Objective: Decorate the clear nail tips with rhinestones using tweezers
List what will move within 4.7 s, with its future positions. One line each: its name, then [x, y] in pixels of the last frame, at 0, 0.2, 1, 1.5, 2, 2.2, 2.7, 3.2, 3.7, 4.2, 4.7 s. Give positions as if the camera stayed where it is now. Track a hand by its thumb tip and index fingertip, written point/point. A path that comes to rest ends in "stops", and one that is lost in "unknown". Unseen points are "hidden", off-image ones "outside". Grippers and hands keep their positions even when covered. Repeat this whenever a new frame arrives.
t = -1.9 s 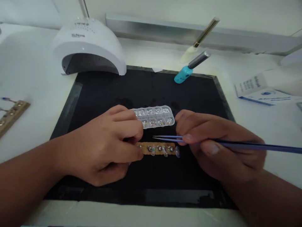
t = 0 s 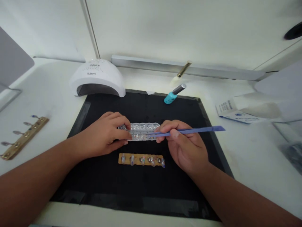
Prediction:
blue tweezers: [185, 132] [186, 132] [228, 136] [175, 122] [178, 132] [172, 132] [170, 134] [169, 136] [168, 135] [163, 143] [164, 139]
left hand: [126, 138]/[131, 140] [126, 138]/[130, 142] [136, 138]/[137, 133] [140, 136]/[132, 135] [139, 125]/[140, 129] stops
right hand: [169, 128]/[162, 131] [169, 130]/[161, 132] [189, 137]/[176, 140] [159, 127]/[156, 137] [154, 133]/[148, 132] [151, 135]/[146, 133] [151, 137]/[147, 139] [151, 135]/[146, 138] [151, 135]/[147, 139] [154, 142]/[148, 145] [154, 136]/[150, 141]

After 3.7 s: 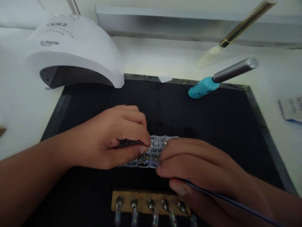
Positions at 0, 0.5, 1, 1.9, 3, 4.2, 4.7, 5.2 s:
blue tweezers: [218, 196] [200, 207] [206, 202] [201, 200] [203, 198] [202, 200] [207, 199] hidden
left hand: [147, 144]/[146, 153] [146, 144]/[146, 151] [146, 145]/[147, 151] [146, 145]/[146, 151] [147, 145]/[146, 153] [148, 146]/[146, 152] [148, 146]/[146, 151] [144, 164]/[146, 165]
right hand: [170, 179]/[160, 183] [176, 195]/[162, 193] [177, 182]/[165, 187] [177, 182]/[165, 187] [173, 179]/[162, 180] [173, 180]/[162, 180] [176, 183]/[163, 183] unknown

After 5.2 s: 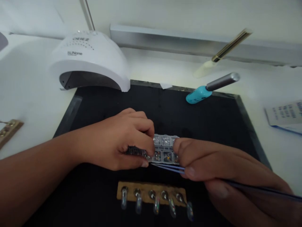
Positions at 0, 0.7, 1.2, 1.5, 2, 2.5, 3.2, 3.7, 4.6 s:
blue tweezers: [229, 183] [222, 184] [207, 177] [200, 179] [198, 181] [200, 184] [197, 186] [207, 184] hidden
clear rhinestone compartment box: [151, 148] [150, 147] [151, 146] [151, 145] [150, 146] [150, 146] [150, 146] [151, 146] [153, 155]
left hand: [148, 158]/[149, 160] [152, 144]/[146, 151] [151, 143]/[148, 151] [152, 144]/[145, 152] [151, 145]/[145, 152] [151, 145]/[146, 152] [151, 145]/[144, 152] [150, 144]/[148, 151] [140, 154]/[143, 157]
right hand: [208, 187]/[186, 182] [175, 170]/[166, 166] [174, 173]/[165, 171] [171, 173]/[166, 176] [171, 175]/[164, 177] [174, 176]/[166, 178] [170, 173]/[166, 177] [179, 183]/[165, 185] unknown

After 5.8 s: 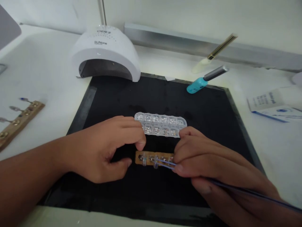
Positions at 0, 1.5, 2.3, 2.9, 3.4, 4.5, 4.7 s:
blue tweezers: [229, 187] [248, 125] [247, 140] [253, 128] [232, 139] [213, 140] [213, 140]
clear rhinestone compartment box: [160, 125] [172, 127] [169, 124] [176, 122] [170, 120] [167, 118] [167, 118]
left hand: [126, 155]/[139, 152] [162, 130]/[152, 130] [165, 124]/[155, 128] [166, 129]/[163, 132] [166, 122]/[160, 126] [165, 122]/[158, 128] [166, 122]/[159, 129]
right hand: [185, 176]/[178, 180] [214, 124]/[204, 133] [195, 136]/[190, 135] [218, 132]/[206, 138] [189, 137]/[183, 134] [183, 140]/[179, 138] [185, 139]/[182, 138]

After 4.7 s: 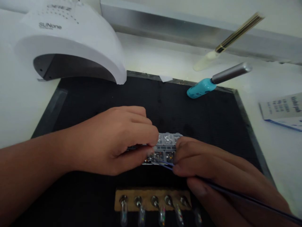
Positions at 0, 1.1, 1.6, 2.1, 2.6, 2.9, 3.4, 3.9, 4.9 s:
blue tweezers: [226, 192] [227, 200] [224, 192] [224, 191] [225, 195] [224, 195] [222, 199] [228, 199] hidden
clear rhinestone compartment box: [153, 148] [152, 148] [152, 148] [152, 148] [152, 148] [152, 148] [152, 148] [152, 148] [156, 171]
left hand: [154, 147]/[144, 156] [154, 146]/[144, 155] [154, 147]/[145, 155] [153, 147]/[145, 154] [153, 147]/[143, 155] [154, 147]/[143, 156] [153, 147]/[144, 156] [153, 147]/[144, 157] [149, 168]/[155, 163]
right hand: [181, 176]/[175, 178] [181, 178]/[174, 179] [175, 172]/[169, 175] [179, 175]/[172, 174] [178, 179]/[171, 177] [175, 178]/[170, 178] [177, 182]/[168, 177] [181, 182]/[174, 181] unknown

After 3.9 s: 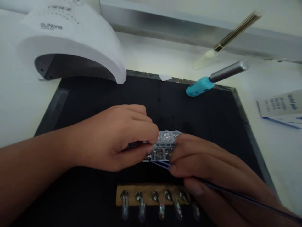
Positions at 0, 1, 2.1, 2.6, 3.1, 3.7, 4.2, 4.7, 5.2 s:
clear rhinestone compartment box: [152, 145] [156, 166] [147, 184] stops
left hand: [153, 144]/[144, 154] [149, 163]/[155, 159] [102, 203]/[107, 220] [103, 204]/[112, 225] [105, 204]/outside [106, 205]/outside [106, 204]/[116, 223] [107, 202]/[115, 224] [109, 200]/[115, 219]

